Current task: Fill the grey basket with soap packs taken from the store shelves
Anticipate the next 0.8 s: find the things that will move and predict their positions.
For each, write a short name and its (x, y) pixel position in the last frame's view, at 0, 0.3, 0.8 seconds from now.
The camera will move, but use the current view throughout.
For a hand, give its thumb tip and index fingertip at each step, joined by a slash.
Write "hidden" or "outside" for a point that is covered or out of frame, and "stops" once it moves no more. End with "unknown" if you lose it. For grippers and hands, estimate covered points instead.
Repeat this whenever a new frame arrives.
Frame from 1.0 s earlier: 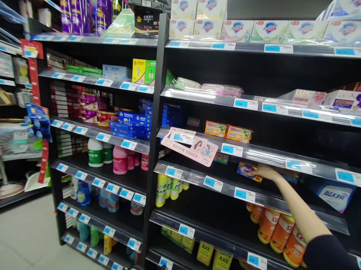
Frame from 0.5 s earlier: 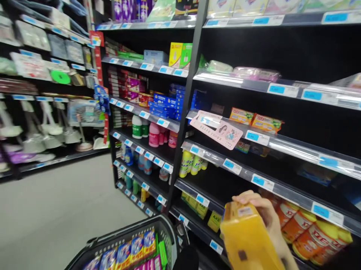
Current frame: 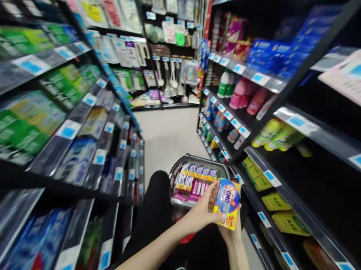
yellow and blue OMO soap pack: (225, 202) (199, 208) (197, 189)
left hand: (227, 222)/(219, 184) (199, 212)/(200, 200) (182, 183)/(177, 183)

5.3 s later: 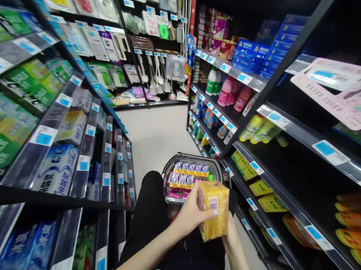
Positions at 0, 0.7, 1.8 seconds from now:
yellow soap pack with white label: (214, 211) (203, 209) (201, 184)
left hand: (218, 215)/(210, 188) (205, 204)/(201, 193) (176, 183)/(172, 186)
right hand: (225, 206)/(212, 201) (207, 213)/(202, 207) (198, 184)/(198, 188)

